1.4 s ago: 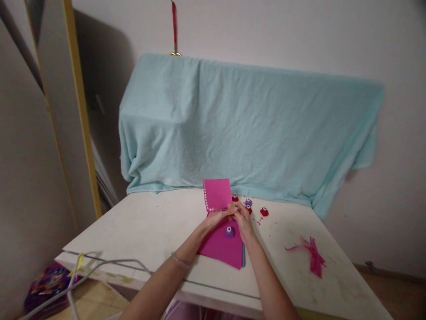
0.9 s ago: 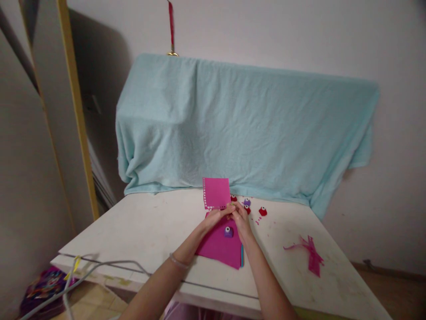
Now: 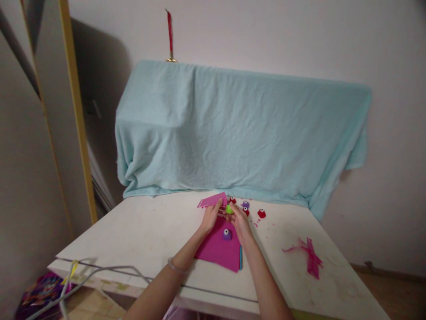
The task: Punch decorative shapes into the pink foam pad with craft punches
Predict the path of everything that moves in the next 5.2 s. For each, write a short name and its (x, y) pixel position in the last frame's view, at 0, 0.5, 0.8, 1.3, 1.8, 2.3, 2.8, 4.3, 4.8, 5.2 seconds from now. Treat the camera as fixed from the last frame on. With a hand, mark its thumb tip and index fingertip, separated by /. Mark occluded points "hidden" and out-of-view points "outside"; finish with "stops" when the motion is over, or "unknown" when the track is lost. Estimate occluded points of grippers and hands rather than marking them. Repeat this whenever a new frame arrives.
small pink sheet with punched edges: (213, 201) (212, 200) (213, 199) (214, 200) (211, 200) (210, 197) (214, 197) (227, 191) (231, 193) (230, 193)
green craft punch: (229, 210) (234, 208) (233, 207) (231, 207) (233, 207) stops
left hand: (222, 200)/(228, 211) (220, 199)/(227, 213) (222, 199)/(228, 216) (223, 201)/(229, 217) (219, 199)/(225, 215) (223, 203)/(225, 209) (223, 206)/(226, 204) (221, 200)/(220, 208) (222, 202)/(218, 196) (220, 201)/(217, 195)
right hand: (232, 204)/(228, 207) (239, 201)/(231, 206) (239, 200)/(231, 207) (236, 200)/(230, 208) (237, 200)/(232, 206) (236, 201)/(232, 205) (238, 202)/(235, 203) (237, 204)/(236, 201) (231, 206)/(231, 204) (232, 205)/(231, 205)

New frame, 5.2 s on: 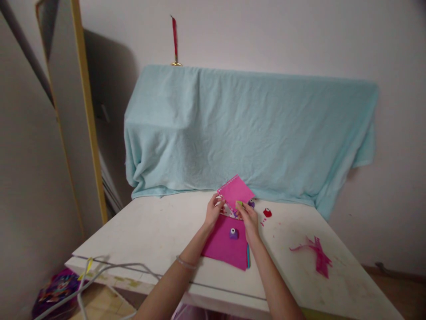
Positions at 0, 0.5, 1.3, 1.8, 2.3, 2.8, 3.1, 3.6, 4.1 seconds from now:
left hand: (226, 201)/(223, 194) (227, 200)/(225, 200) (224, 199)/(225, 204) (224, 200)/(225, 203) (225, 199)/(227, 201) (232, 205)/(231, 210) (232, 205)/(231, 212) stops

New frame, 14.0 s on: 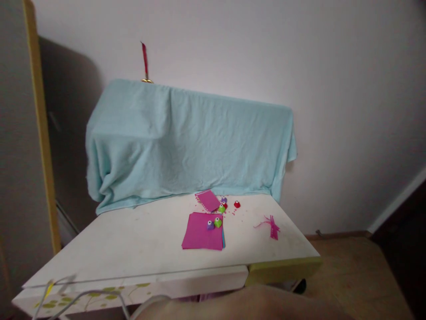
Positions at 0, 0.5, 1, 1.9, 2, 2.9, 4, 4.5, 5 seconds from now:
small pink sheet with punched edges: (208, 201) (208, 201) (209, 203) (199, 194) (200, 194) (199, 194) hidden (202, 192) (202, 193)

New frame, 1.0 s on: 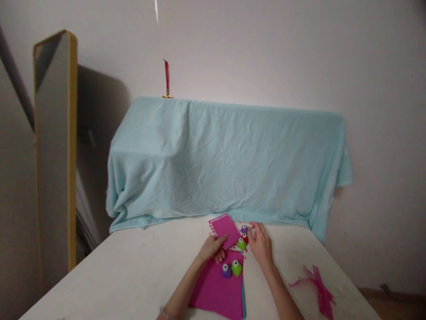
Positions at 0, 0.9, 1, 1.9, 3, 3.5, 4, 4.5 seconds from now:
small pink sheet with punched edges: (225, 231) (214, 218) (215, 218) (214, 218) hidden (217, 216) stops
purple craft punch: (244, 230) (244, 230) (245, 230) (248, 227) (235, 234) stops
left hand: (230, 234)/(225, 253) (218, 228)/(220, 243) (217, 227)/(221, 243) (223, 233)/(222, 244) unknown
right hand: (252, 230)/(250, 226) (245, 234)/(241, 233) (245, 233)/(242, 234) (249, 230)/(249, 226) (235, 239)/(237, 232) stops

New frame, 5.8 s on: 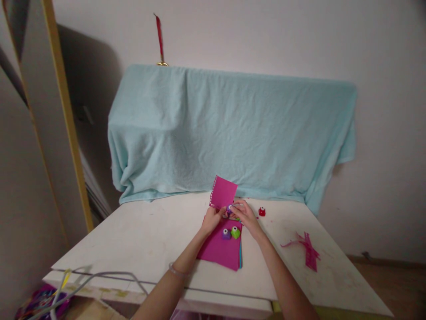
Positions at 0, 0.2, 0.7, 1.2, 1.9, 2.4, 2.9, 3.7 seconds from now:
left hand: (227, 207)/(226, 215) (228, 207)/(228, 216) (229, 207)/(231, 218) (230, 208)/(231, 219) (231, 210)/(230, 223) (231, 209)/(231, 223) (230, 209)/(231, 222) (226, 205)/(226, 216)
right hand: (233, 208)/(233, 204) (233, 208)/(232, 207) (232, 211)/(231, 210) (232, 213)/(231, 213) (232, 210)/(230, 213) (232, 209)/(229, 213) (230, 209)/(229, 212) (231, 208)/(233, 213)

